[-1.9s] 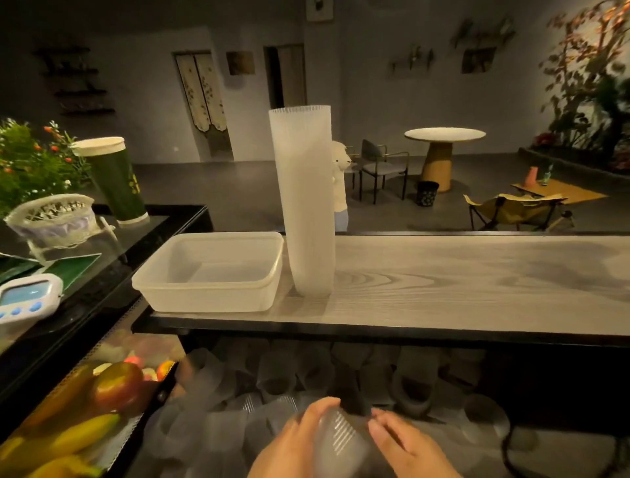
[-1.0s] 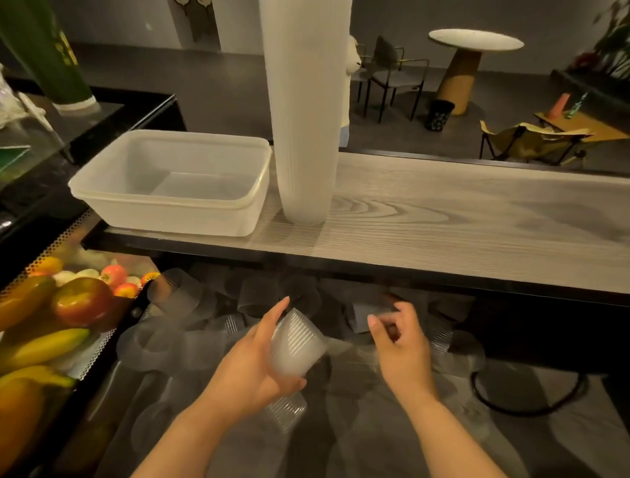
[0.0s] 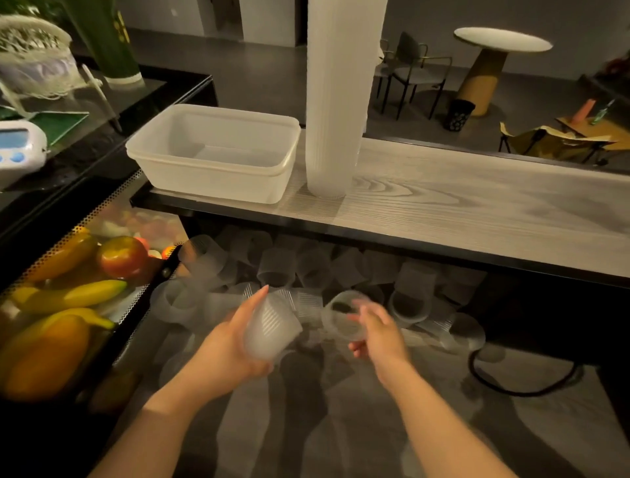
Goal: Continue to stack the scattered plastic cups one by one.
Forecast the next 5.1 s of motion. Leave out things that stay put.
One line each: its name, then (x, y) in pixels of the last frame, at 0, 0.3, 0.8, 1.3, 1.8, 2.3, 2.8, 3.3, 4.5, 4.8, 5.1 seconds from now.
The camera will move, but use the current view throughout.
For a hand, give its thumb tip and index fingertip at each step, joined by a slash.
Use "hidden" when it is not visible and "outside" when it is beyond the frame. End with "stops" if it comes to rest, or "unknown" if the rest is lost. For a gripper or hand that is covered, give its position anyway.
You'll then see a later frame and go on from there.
short stack of ribbed plastic cups: (271, 328) (320, 343) (342, 347) (320, 356) (326, 356) (328, 359) (309, 335) (310, 335) (316, 367) (310, 381) (338, 387)
clear ribbed plastic cup: (412, 294) (412, 294) (412, 294) (412, 283) (349, 327) (343, 335) hidden hidden hidden hidden hidden
clear ribbed plastic cup: hidden hidden hidden hidden hidden hidden hidden (376, 292) (377, 350) (371, 363) (384, 356)
left hand: (271, 368)/(265, 282) (320, 382)/(333, 296) (334, 387)/(348, 298) (311, 401)/(319, 304) (329, 403)/(325, 302) (320, 401)/(329, 307) (310, 377)/(302, 290) (307, 376)/(304, 288) (313, 416)/(304, 309) (298, 431)/(308, 325) (317, 438)/(341, 331)
right hand: (362, 307)/(351, 304) (354, 326)/(341, 332) (425, 300)/(433, 307) (400, 291)/(421, 275) (357, 343)/(349, 352) (340, 336)/(337, 327) (357, 301)/(368, 298) (375, 298)/(383, 306) (359, 372)/(365, 326) (380, 359)/(381, 344) (395, 356)/(395, 339)

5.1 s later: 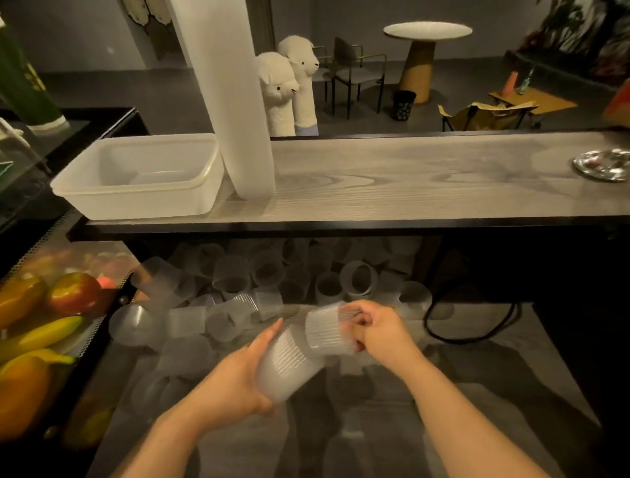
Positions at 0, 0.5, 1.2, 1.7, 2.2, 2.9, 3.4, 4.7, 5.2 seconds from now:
short stack of ribbed plastic cups: (288, 363) (312, 338) (280, 342) (296, 352) (301, 371) (289, 350) (274, 334) (288, 372) (302, 341)
clear ribbed plastic cup: (330, 288) (330, 288) (330, 312) (342, 353) (343, 336) (322, 316) (337, 316) hidden hidden
clear ribbed plastic cup: (357, 279) (357, 279) (361, 293) (377, 333) (385, 316) (347, 296) (365, 268) (300, 282) (337, 306)
left hand: (276, 412)/(283, 313) (305, 376)/(308, 295) (279, 383)/(271, 304) (286, 395)/(287, 309) (289, 419)/(299, 321) (284, 403)/(284, 302) (256, 373)/(267, 281) (276, 422)/(279, 306) (288, 392)/(290, 291)
right hand: (343, 328)/(338, 312) (330, 309)/(327, 300) (350, 324)/(350, 321) (363, 367)/(357, 346) (351, 367)/(353, 370) (327, 334)/(327, 354) (328, 346)/(341, 261) (284, 308)/(279, 302) (343, 298)/(335, 299)

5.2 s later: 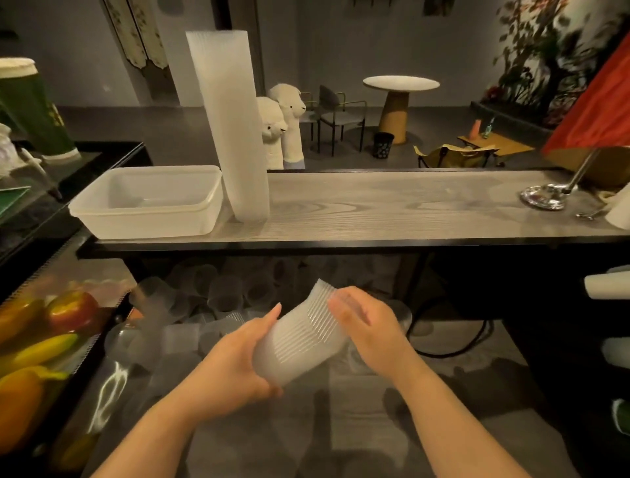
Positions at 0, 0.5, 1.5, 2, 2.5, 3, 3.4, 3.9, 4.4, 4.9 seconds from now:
short stack of ribbed plastic cups: (292, 345) (287, 336) (265, 357) (201, 350) (130, 374) (216, 349) (246, 350) (226, 344) (189, 350) (163, 354)
clear ribbed plastic cup: hidden hidden hidden hidden (227, 308) (271, 307) (272, 330) hidden hidden hidden
clear ribbed plastic cup: hidden hidden hidden hidden hidden hidden hidden (287, 286) (215, 299) (182, 300)
left hand: (280, 392)/(282, 300) (275, 382)/(268, 297) (253, 408)/(254, 323) (208, 397)/(174, 326) (132, 430)/(99, 348) (209, 398)/(198, 314) (230, 399)/(237, 311) (214, 400)/(211, 314) (185, 410)/(170, 323) (168, 417)/(138, 339)
right hand: (329, 300)/(322, 304) (317, 308)/(303, 288) (300, 309)/(295, 324) (237, 310)/(231, 310) (232, 306)/(241, 303) (273, 305)/(269, 300) (278, 327)/(275, 336) (302, 284)/(298, 254) (236, 287)/(221, 265) (205, 294)/(189, 272)

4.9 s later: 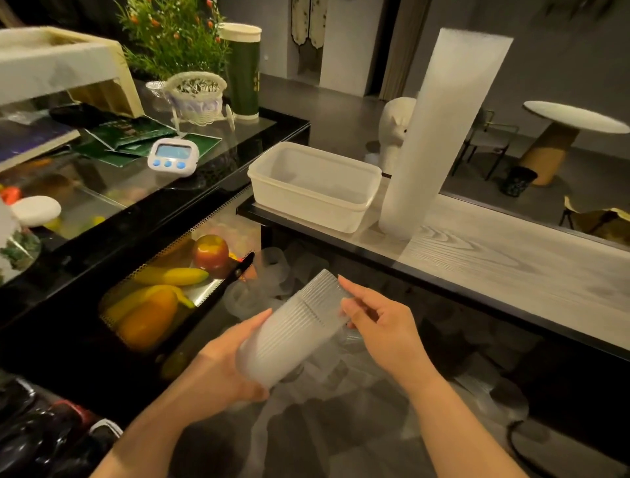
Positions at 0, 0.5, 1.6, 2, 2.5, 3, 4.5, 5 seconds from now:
short stack of ribbed plastic cups: (283, 337) (284, 333) (312, 340) (298, 332) (242, 304) (236, 310) (187, 330) (244, 330)
clear ribbed plastic cup: (323, 299) (321, 291) (362, 319) (341, 301) hidden hidden hidden hidden
clear ribbed plastic cup: hidden hidden hidden hidden hidden hidden (235, 368) (331, 319)
left hand: (270, 398)/(271, 315) (272, 392)/(270, 309) (281, 388)/(296, 305) (277, 385)/(282, 302) (243, 358)/(223, 280) (233, 360)/(218, 286) (174, 388)/(158, 303) (228, 385)/(225, 305)
right hand: (344, 301)/(340, 275) (332, 306)/(333, 270) (352, 292)/(333, 277) (331, 272)/(331, 264) (328, 310)/(323, 305) (324, 363)/(321, 332) (235, 396)/(240, 382) (346, 317)/(343, 299)

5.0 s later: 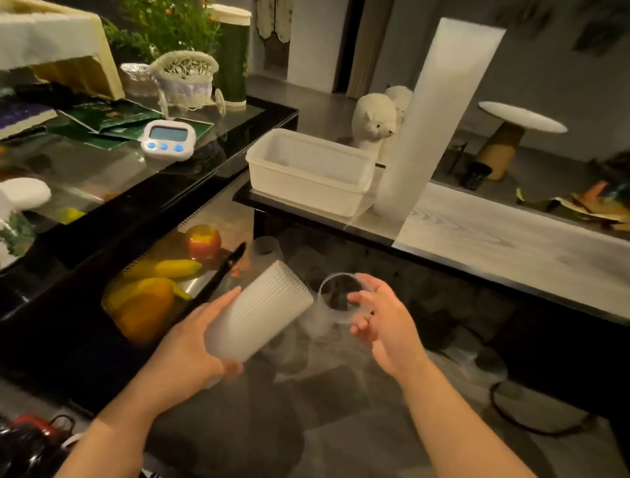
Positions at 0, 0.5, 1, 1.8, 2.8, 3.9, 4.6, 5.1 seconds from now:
short stack of ribbed plastic cups: (259, 312) (326, 324) (312, 321) (226, 298) (301, 321) (263, 285) (239, 301) (278, 304)
clear ribbed plastic cup: (342, 298) (394, 294) (372, 283) hidden hidden hidden hidden hidden
clear ribbed plastic cup: hidden hidden hidden (277, 333) (373, 293) hidden hidden hidden
clear ribbed plastic cup: hidden hidden hidden hidden hidden hidden (317, 287) (309, 267)
left hand: (245, 369)/(240, 288) (304, 380)/(314, 293) (287, 382)/(301, 293) (219, 358)/(204, 273) (269, 373)/(291, 292) (256, 341)/(246, 261) (233, 357)/(220, 282) (265, 367)/(257, 284)
right hand: (357, 295)/(352, 279) (402, 295)/(379, 285) (375, 286)/(353, 277) (283, 355)/(284, 312) (366, 267)/(355, 255) (318, 240)/(301, 227) (323, 292)/(325, 272) (328, 269)/(315, 251)

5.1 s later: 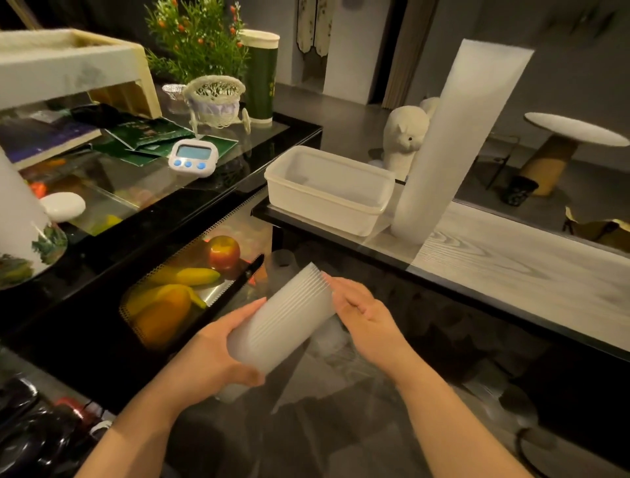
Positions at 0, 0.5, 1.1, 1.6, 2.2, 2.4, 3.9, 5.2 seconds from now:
short stack of ribbed plastic cups: (281, 322) (326, 330) (273, 309) (274, 317) (338, 327) (358, 332) (380, 347) (406, 383)
clear ribbed plastic cup: hidden hidden (328, 329) (335, 329) (404, 297) (418, 306) hidden hidden
clear ribbed plastic cup: hidden hidden hidden hidden (528, 398) (528, 398) (519, 407) (481, 385)
left hand: (263, 385)/(263, 300) (308, 388)/(307, 302) (276, 362)/(259, 285) (276, 365)/(259, 289) (309, 381)/(325, 299) (324, 384)/(350, 305) (343, 390)/(371, 318) (361, 417)/(398, 349)
right hand: (332, 292)/(320, 272) (352, 315)/(390, 275) (323, 356)/(311, 333) (332, 357)/(329, 339) (424, 286)/(416, 271) (442, 288)/(420, 279) (487, 397)/(490, 366) (475, 384)/(475, 359)

